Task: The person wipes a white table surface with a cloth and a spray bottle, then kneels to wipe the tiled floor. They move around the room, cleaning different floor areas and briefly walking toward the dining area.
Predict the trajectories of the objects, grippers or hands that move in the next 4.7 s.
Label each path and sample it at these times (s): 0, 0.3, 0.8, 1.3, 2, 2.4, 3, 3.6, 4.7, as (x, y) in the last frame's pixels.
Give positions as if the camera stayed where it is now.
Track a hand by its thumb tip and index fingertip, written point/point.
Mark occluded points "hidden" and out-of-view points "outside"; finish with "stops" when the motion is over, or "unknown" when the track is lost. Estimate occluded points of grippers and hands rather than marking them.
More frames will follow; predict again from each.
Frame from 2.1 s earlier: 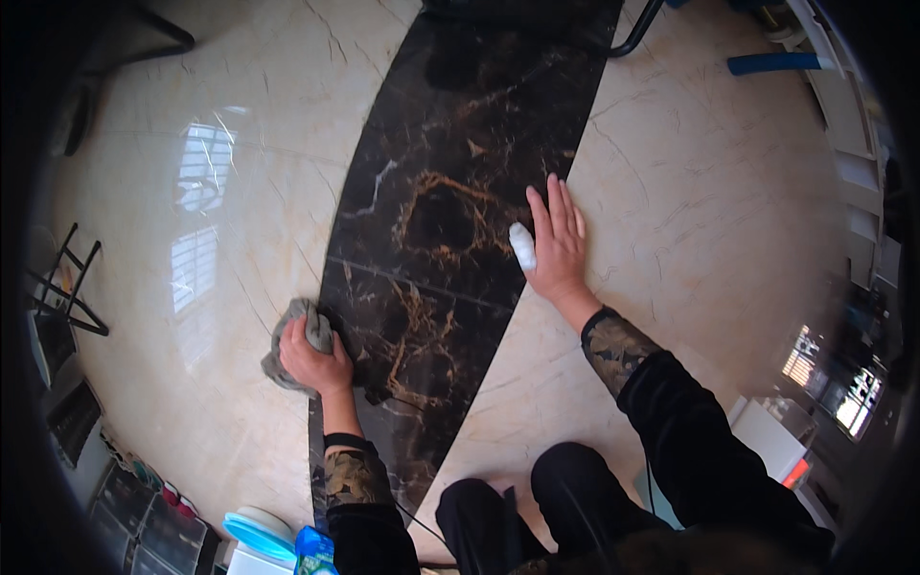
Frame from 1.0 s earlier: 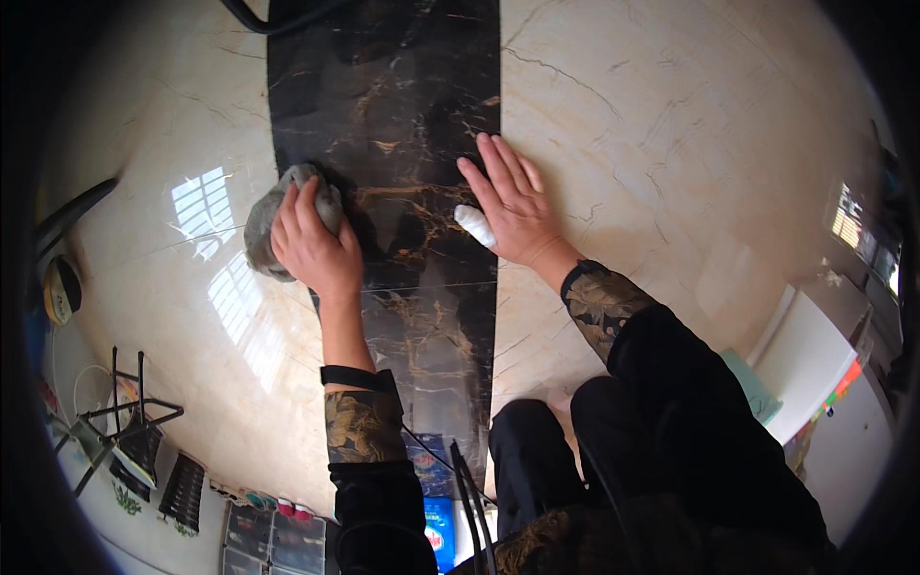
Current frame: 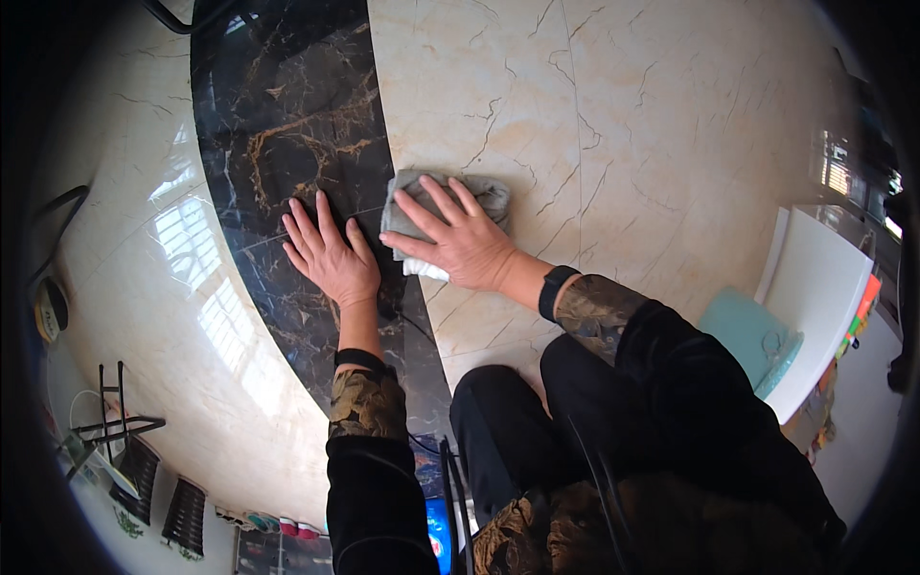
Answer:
gray cleaning cloth: (446, 213) (455, 93) (351, 145) (360, 52) (375, 17) outside (351, 106) (448, 120) (696, 109)
right hand: (424, 247)/(386, 232) (432, 125)/(399, 95) (330, 185)/(299, 167) (400, 37)/(401, 1) outside outside (378, 140)/(353, 103) (472, 195)/(442, 158) (672, 98)/(691, 94)

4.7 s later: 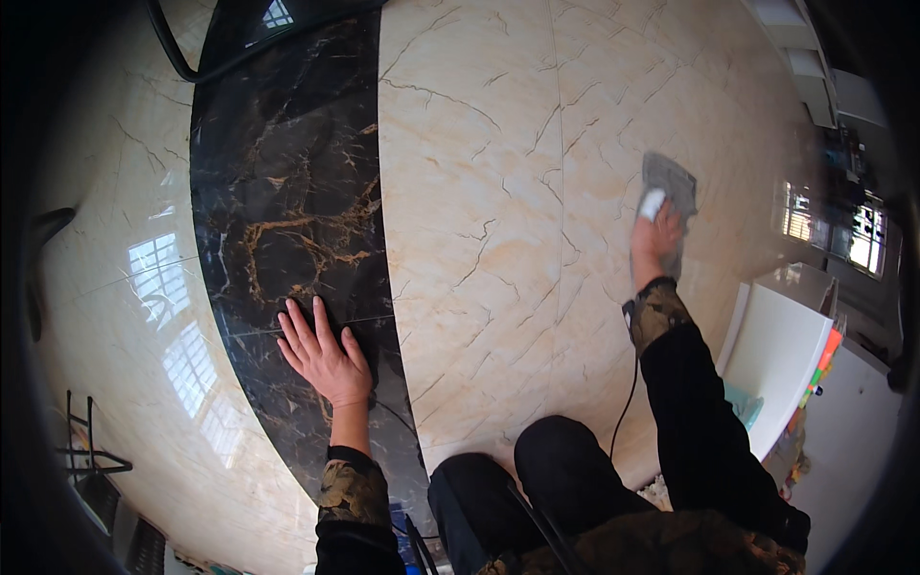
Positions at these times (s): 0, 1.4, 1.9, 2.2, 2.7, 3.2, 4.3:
gray cleaning cloth: (667, 206) (449, 190) (436, 186) (338, 181) (399, 283) (572, 234) (559, 232)
left hand: (342, 326)/(314, 296) (457, 233)/(452, 186) (446, 225)/(436, 177) (332, 204)/(310, 163) (392, 317)/(359, 283) (563, 262)/(569, 220) (551, 263)/(547, 215)
right hand: (646, 197)/(664, 190) (480, 258)/(455, 221) (452, 243)/(434, 204) (343, 224)/(329, 177) (416, 343)/(394, 315) (559, 284)/(559, 251) (555, 283)/(550, 252)

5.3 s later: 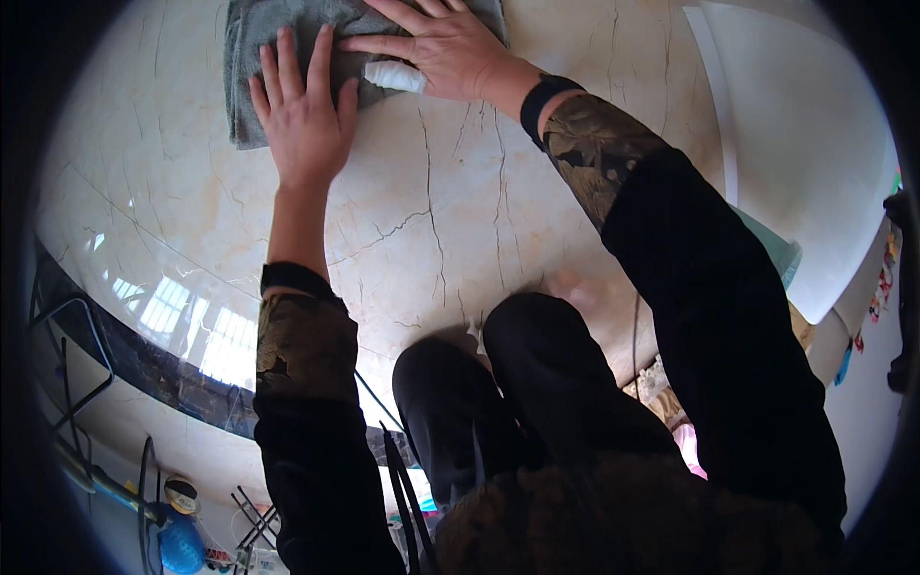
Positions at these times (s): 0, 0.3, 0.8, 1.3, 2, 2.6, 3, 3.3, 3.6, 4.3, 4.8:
gray cleaning cloth: (345, 43) (345, 53) (345, 53) (345, 53) (345, 53) (343, 46) (394, 84) (424, 83) (395, 62) outside (125, 174)
left hand: (351, 77)/(336, 30) (451, 215)/(466, 173) (458, 211)/(459, 165) (461, 213)/(460, 162) (468, 217)/(470, 178) (277, 144)/(258, 116) (416, 186)/(418, 168) (481, 178)/(484, 161) (372, 169)/(372, 151) (199, 206)/(168, 201) (206, 207)/(182, 206)
right hand: (372, 70)/(348, 29) (371, 79)/(348, 31) (370, 80)/(345, 30) (370, 79)/(346, 27) (370, 77)/(343, 26) (379, 75)/(355, 32) (416, 94)/(380, 64) (444, 107)/(407, 89) (440, 109)/(403, 86) outside (148, 218)/(129, 207)

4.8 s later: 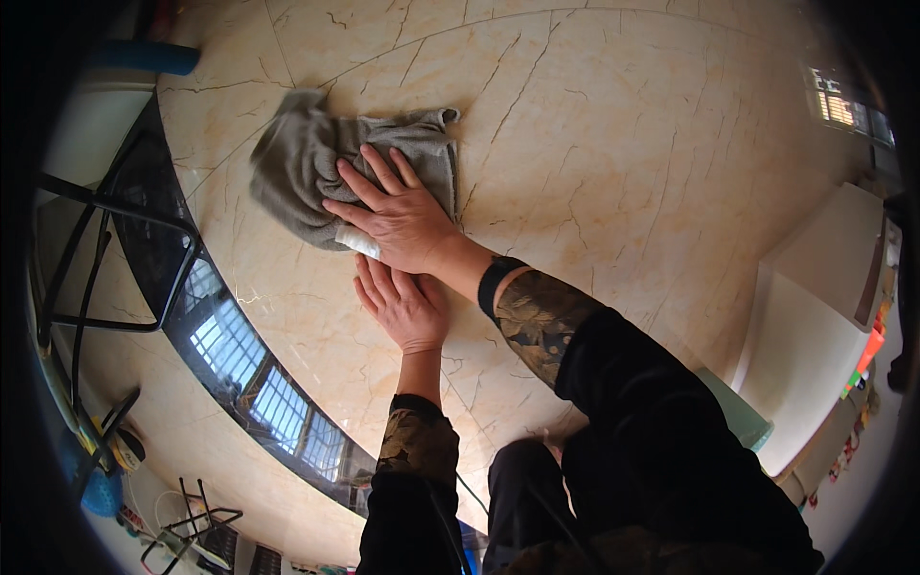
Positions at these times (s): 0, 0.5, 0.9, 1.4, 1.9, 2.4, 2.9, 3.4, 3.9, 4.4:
gray cleaning cloth: (352, 170) (646, 96) (475, 15) (294, 232) (310, 223) (674, 104) (729, 188) (721, 182) (717, 190) (752, 133)
left hand: (421, 270)/(392, 249) (425, 271)/(397, 244) (435, 271)/(407, 242) (445, 283)/(417, 255) (398, 268)/(374, 248) (375, 257)/(355, 231) (350, 258)/(332, 235) (563, 141)/(553, 97) (593, 135)/(569, 92) unknown
right hand: (354, 234)/(332, 203) (640, 120)/(651, 94) (443, 58)/(438, 20) (322, 283)/(293, 276) (332, 256)/(311, 250) (669, 140)/(677, 118) (716, 192)/(727, 183) (708, 194)/(720, 181) (704, 206)/(714, 193) (725, 126)/(744, 111)

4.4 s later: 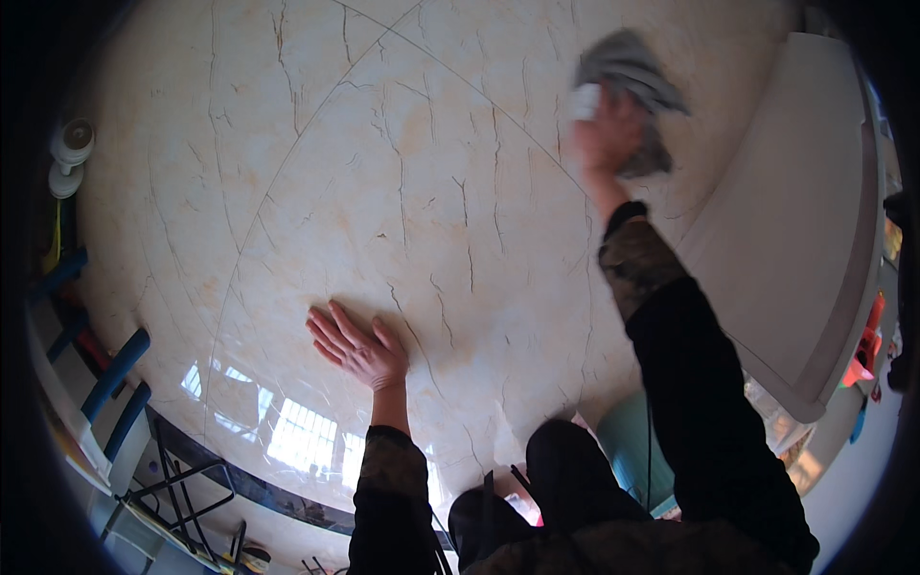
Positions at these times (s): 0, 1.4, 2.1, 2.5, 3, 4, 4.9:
gray cleaning cloth: (628, 101) (295, 217) (459, 242) (451, 243) (202, 309) (229, 170) (237, 173)
right hand: (580, 119)/(600, 79) (315, 276)/(285, 260) (597, 150)/(613, 121) (589, 161)/(607, 131) (596, 166)/(613, 136) (584, 180)/(604, 152) (568, 112)/(585, 86)

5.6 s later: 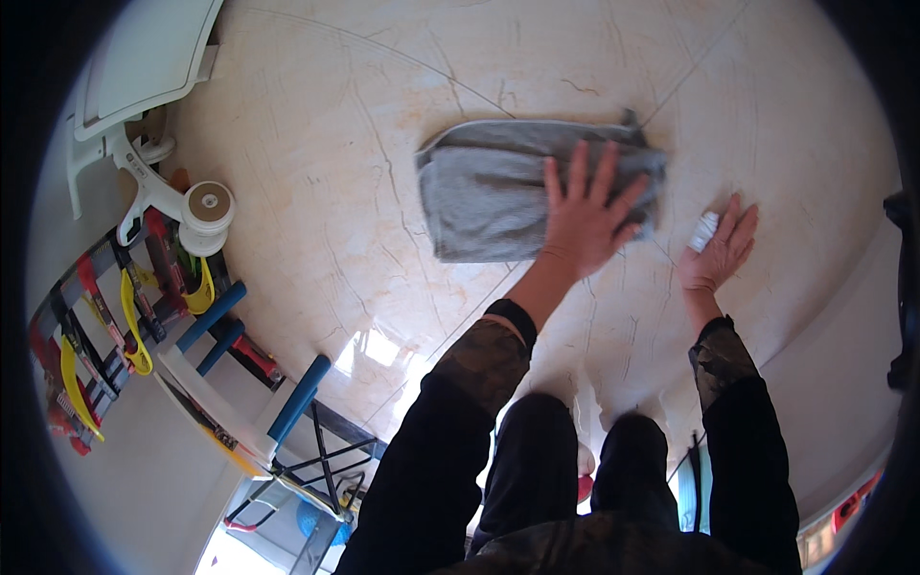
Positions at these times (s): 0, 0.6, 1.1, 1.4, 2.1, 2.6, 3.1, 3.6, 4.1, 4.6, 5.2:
gray cleaning cloth: (535, 190) (328, 196) (355, 318) (381, 232) (352, 307) (350, 313) (395, 143) (671, 190) (671, 190) (671, 190) (794, 168)
left hand: (637, 228)/(643, 180) (347, 172)/(311, 157) (327, 288)/(317, 298) (398, 209)/(376, 188) (331, 327)/(312, 311) (337, 318)/(324, 320) (403, 121)/(361, 124) (603, 136)/(588, 88) (546, 121)/(536, 82) (545, 124)/(532, 85) (542, 123)/(525, 83)
right hand: (704, 216)/(738, 195) (714, 217)/(745, 196) (710, 216)/(740, 196) (706, 215)/(739, 193) (708, 213)/(742, 191) (704, 219)/(736, 199) (686, 216)/(724, 197) (678, 218)/(720, 194) (711, 229)/(734, 202) (604, 231)/(624, 177) (763, 159)/(775, 137)

